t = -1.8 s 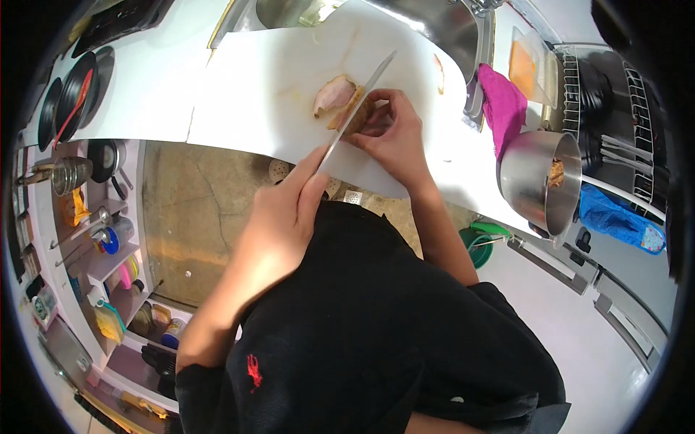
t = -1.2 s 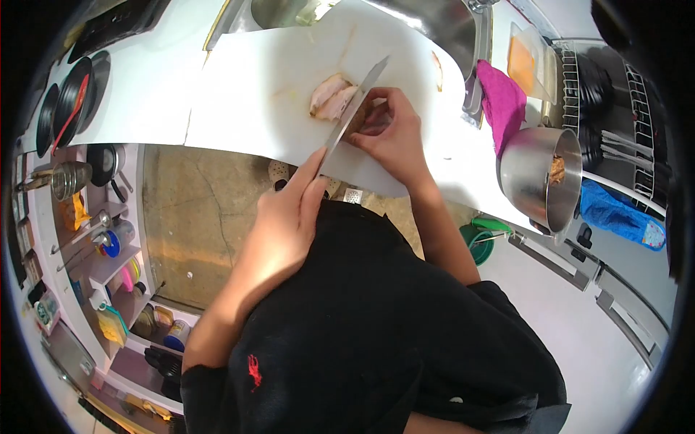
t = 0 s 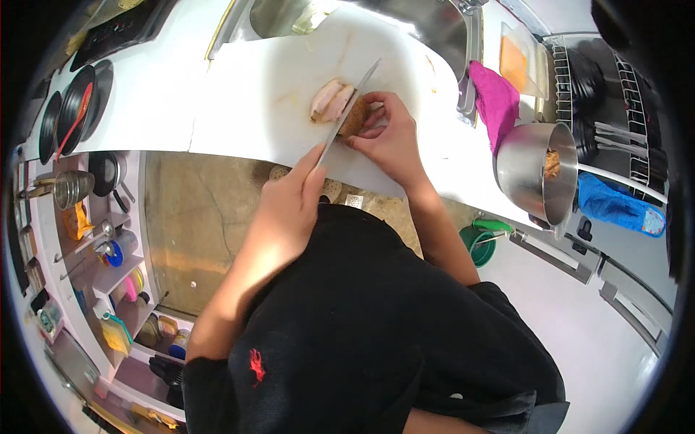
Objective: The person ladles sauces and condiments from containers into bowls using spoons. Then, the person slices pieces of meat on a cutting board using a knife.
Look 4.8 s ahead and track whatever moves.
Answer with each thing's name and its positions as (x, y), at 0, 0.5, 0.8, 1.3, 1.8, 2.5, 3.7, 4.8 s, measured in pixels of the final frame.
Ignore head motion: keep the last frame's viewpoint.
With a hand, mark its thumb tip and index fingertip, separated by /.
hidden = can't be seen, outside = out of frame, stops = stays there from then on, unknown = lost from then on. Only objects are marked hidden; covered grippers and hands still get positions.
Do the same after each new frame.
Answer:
steel cleaver knife: (342, 117) (345, 143) (347, 147) (349, 144) (348, 137) (347, 131) (348, 116) (339, 118)
left hand: (320, 167)/(319, 142) (318, 220)/(312, 177) (322, 222)/(315, 178) (322, 221)/(315, 177) (322, 213)/(316, 171) (313, 202)/(312, 171) (320, 179)/(318, 157) (314, 173)/(314, 154)

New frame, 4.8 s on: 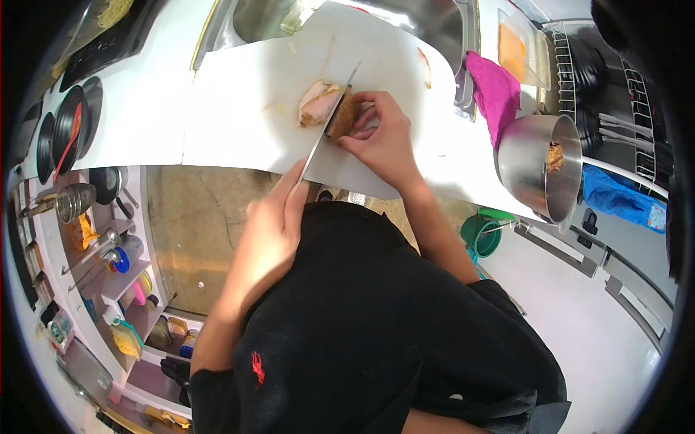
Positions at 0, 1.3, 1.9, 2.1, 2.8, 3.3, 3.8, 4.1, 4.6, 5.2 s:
steel cleaver knife: (327, 125) (335, 149) (336, 146) (338, 141) (349, 114) (325, 148) (351, 101) (328, 135) (347, 103) (353, 92)
browned chunk of meat: (344, 116) (341, 111) (341, 111) (341, 109) (360, 119) (344, 110) (353, 117) stops
left hand: (303, 185)/(304, 162) (312, 228)/(304, 186) (313, 223)/(305, 182) (313, 218)/(306, 177) (323, 177)/(319, 148) (297, 218)/(296, 186) (321, 154)/(323, 130) (299, 200)/(298, 173) (317, 162)/(316, 143) (326, 142)/(327, 124)

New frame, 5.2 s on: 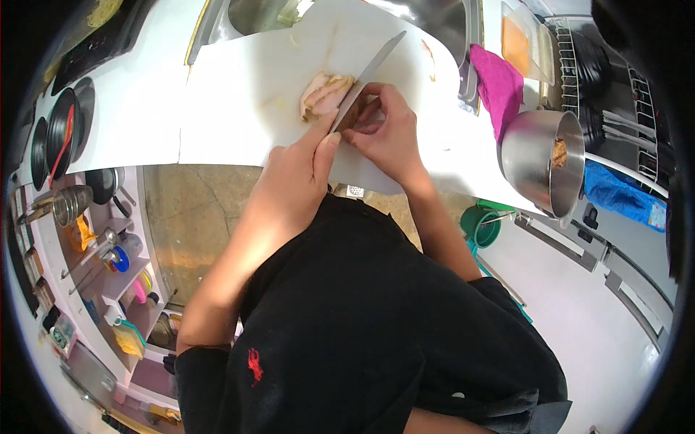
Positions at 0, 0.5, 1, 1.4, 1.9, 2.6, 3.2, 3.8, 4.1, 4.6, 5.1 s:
steel cleaver knife: (357, 87) (347, 99) (321, 141) (342, 152) (341, 150) (341, 148) (344, 139) (350, 119) (358, 104) (339, 133) (345, 116)
browned chunk of meat: (352, 112) (352, 115) (349, 117) (347, 118) (347, 117) (347, 117) (347, 115) (367, 118) (365, 117) (357, 118) (355, 118)
left hand: (331, 139)/(330, 119) (324, 150)/(323, 128) (295, 207)/(296, 181) (313, 230)/(307, 188) (314, 230)/(307, 187) (313, 229)/(306, 187) (314, 218)/(309, 177) (320, 191)/(315, 156) (327, 171)/(323, 141) (305, 206)/(303, 174) (311, 180)/(310, 155)

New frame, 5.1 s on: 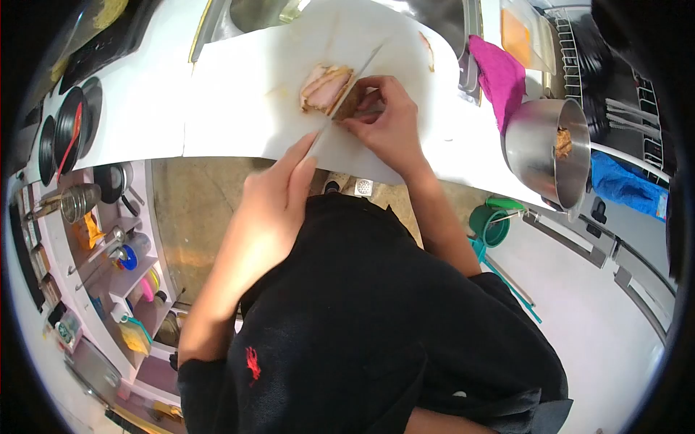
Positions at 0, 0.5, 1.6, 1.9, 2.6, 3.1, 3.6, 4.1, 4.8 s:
steel cleaver knife: (341, 102) (346, 90) (329, 105) (292, 63) (224, 75) (224, 82) stops
browned chunk of meat: (350, 103) (349, 102) (350, 105) (420, 110) (433, 118) stops
stack of pink meat slices: (323, 88) (323, 88) (323, 88) (323, 88) (323, 88) (334, 92) (340, 92) (344, 98) (344, 98)
thin pink meat slice: hidden hidden hidden hidden hidden hidden (385, 101) (398, 92) (398, 92)
left hand: (307, 164)/(308, 141) (312, 141)/(315, 126) (296, 160)/(301, 144) (266, 126)/(266, 103) (218, 132)/(207, 108) (325, 106)/(321, 96) (331, 94)/(328, 82) (392, 53)/(401, 37) (383, 45)/(387, 37)
right hand: (347, 119)/(358, 85) (347, 120)/(358, 85) (345, 127)/(359, 87) (403, 127)/(428, 89) (349, 105)/(334, 92) (357, 100)/(344, 90) (412, 74)/(404, 63) (414, 52)/(404, 42) (399, 46)/(398, 51)

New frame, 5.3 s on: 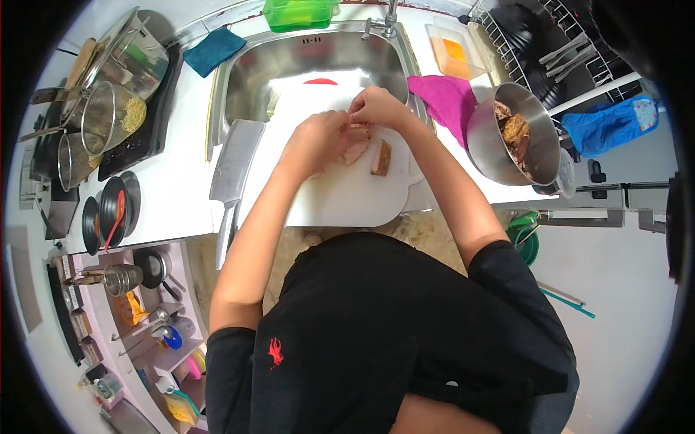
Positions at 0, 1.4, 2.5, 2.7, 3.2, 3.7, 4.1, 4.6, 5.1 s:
stack of pink meat slices: (313, 167) (313, 167) (313, 167) (310, 166) (304, 164) (316, 162) (308, 143) (302, 133) (301, 131)
small bunch of pink meat slices: (356, 130) (351, 111) stops
thin pink meat slice: (354, 151) (350, 134) (406, 130) (376, 138) (354, 178) (354, 178) (355, 173) (353, 159) (357, 148)
left hand: (343, 135)/(344, 128) (334, 106)/(335, 100) (339, 107)/(342, 101) (338, 115)/(336, 106) (299, 166)/(285, 164) (306, 160)/(303, 149) (291, 132)/(301, 123) (311, 164)/(301, 158) (311, 159)/(303, 154)
right hand: (344, 115)/(352, 117) (353, 129)/(372, 116) (404, 134)/(406, 119) (380, 142)/(373, 125) (329, 156)/(323, 151) (353, 153)/(346, 137) (362, 169)/(363, 158) (357, 157)/(349, 145) (368, 144)/(364, 133)

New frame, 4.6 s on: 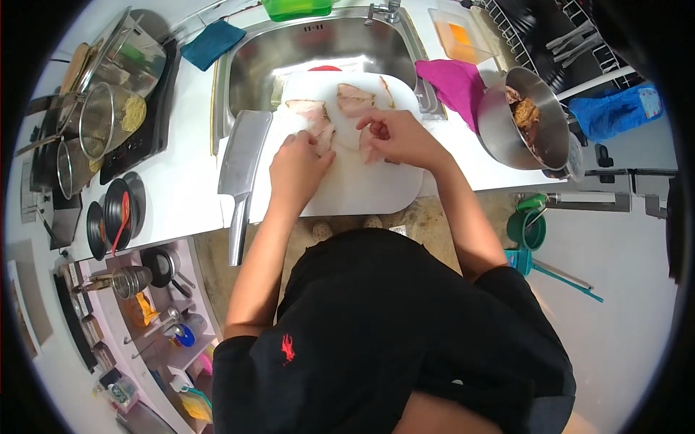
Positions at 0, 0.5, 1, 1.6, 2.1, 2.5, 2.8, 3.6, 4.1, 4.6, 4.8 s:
stack of pink meat slices: (314, 120) (314, 118) (314, 118) (304, 112) (304, 121) (297, 168) (307, 163) (303, 165) (306, 165) (307, 168) (309, 171)
small bunch of pink meat slices: (355, 100) (355, 100) (355, 100) (355, 100) (355, 100) (355, 100) (355, 100) (355, 100) (353, 101) (339, 115) (344, 132)
thin pink meat slice: (369, 145) (373, 134) (367, 136) (304, 122) (315, 121) (315, 172) (339, 185) hidden hidden hidden hidden
left hand: (323, 152)/(312, 146) (324, 147)/(315, 142) (314, 133)/(315, 120) (299, 102)/(301, 93) (310, 118)/(305, 122) (281, 167)/(276, 158) (306, 161)/(305, 154) (293, 172)/(286, 168) (299, 170)/(295, 164) (303, 177)/(294, 175) (298, 165)/(290, 162)
right hand: (372, 143)/(362, 132) (382, 130)/(378, 119) (378, 134)/(376, 121) (317, 116)/(326, 107) (320, 130)/(325, 118) (327, 169)/(326, 155) (344, 179)/(340, 169) (326, 147)/(332, 134) (360, 107)/(369, 91) (347, 116)/(346, 101) (353, 135)/(348, 119)

